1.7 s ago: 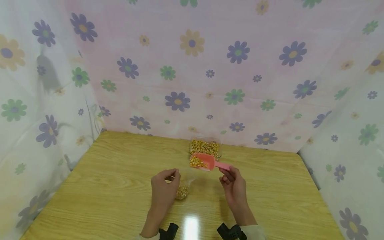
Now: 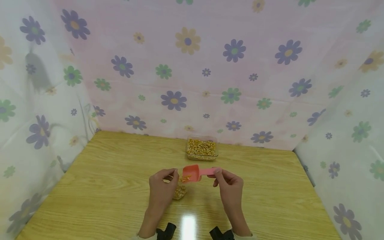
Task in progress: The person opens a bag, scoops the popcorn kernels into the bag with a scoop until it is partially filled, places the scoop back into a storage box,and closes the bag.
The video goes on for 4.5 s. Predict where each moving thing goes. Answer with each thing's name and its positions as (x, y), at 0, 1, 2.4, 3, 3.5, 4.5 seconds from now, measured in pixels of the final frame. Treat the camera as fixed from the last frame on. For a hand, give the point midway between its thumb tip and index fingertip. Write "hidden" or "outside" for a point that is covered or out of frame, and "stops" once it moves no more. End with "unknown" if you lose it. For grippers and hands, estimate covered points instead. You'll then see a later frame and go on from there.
pink plastic scoop: (196, 173) (214, 158) (214, 150) (212, 151) (211, 147) (206, 153)
right hand: (210, 169) (224, 158) (222, 149) (221, 154) (223, 154) (221, 161)

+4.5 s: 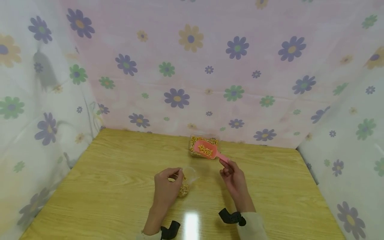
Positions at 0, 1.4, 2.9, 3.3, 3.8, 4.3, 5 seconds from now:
pink plastic scoop: (209, 151) (203, 176) (201, 178) (202, 177) (198, 178) (211, 159) (217, 147)
right hand: (224, 159) (218, 174) (210, 177) (211, 177) (209, 176) (226, 157) (223, 145)

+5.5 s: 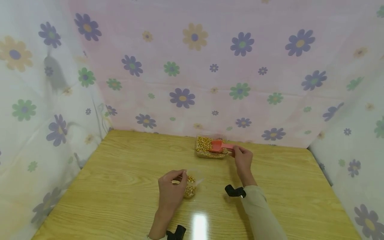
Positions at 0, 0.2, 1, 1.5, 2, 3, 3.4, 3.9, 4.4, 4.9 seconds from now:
pink plastic scoop: (220, 146) (220, 147) (220, 143) (222, 143) (218, 149) (216, 172) (213, 173) (212, 172) (210, 174) (208, 175)
right hand: (229, 146) (230, 147) (233, 149) (235, 148) (234, 153) (235, 173) (232, 174) (230, 172) (225, 173) (219, 174)

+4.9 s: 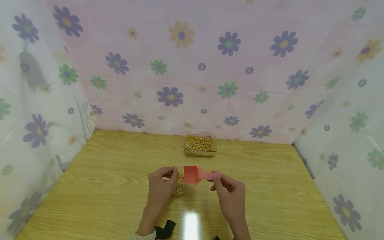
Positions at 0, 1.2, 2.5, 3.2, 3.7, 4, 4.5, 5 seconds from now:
pink plastic scoop: (197, 175) (208, 155) (205, 146) (205, 143) (208, 145) (207, 146) (204, 153) (199, 165)
right hand: (208, 173) (217, 153) (214, 146) (217, 149) (219, 153) (219, 155) (218, 161) (213, 170)

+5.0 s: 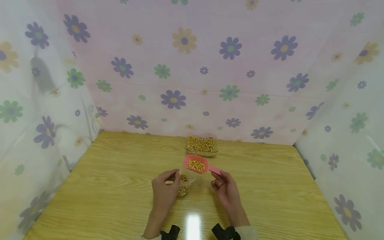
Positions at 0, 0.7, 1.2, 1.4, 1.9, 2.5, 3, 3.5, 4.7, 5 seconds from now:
pink plastic scoop: (201, 165) (198, 174) (198, 176) (199, 177) (198, 176) (197, 174) (196, 174) (198, 174) (216, 144) (211, 145)
left hand: (176, 172) (177, 172) (176, 172) (177, 172) (177, 172) (177, 172) (177, 172) (177, 171) (174, 164) (173, 165)
right hand: (215, 170) (215, 177) (215, 178) (215, 178) (214, 173) (212, 170) (209, 167) (206, 168) (226, 139) (220, 141)

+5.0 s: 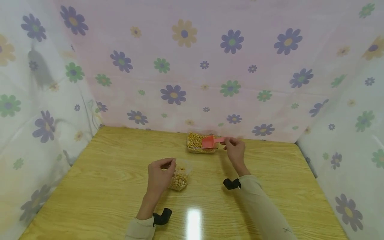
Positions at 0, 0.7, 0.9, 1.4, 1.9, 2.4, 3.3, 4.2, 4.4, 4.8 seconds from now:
pink plastic scoop: (211, 142) (210, 143) (210, 143) (210, 143) (211, 143) (209, 146) (196, 165) (194, 170) stops
right hand: (220, 138) (221, 143) (221, 145) (223, 148) (224, 148) (222, 152) (212, 165) (210, 168) (210, 167) (208, 165)

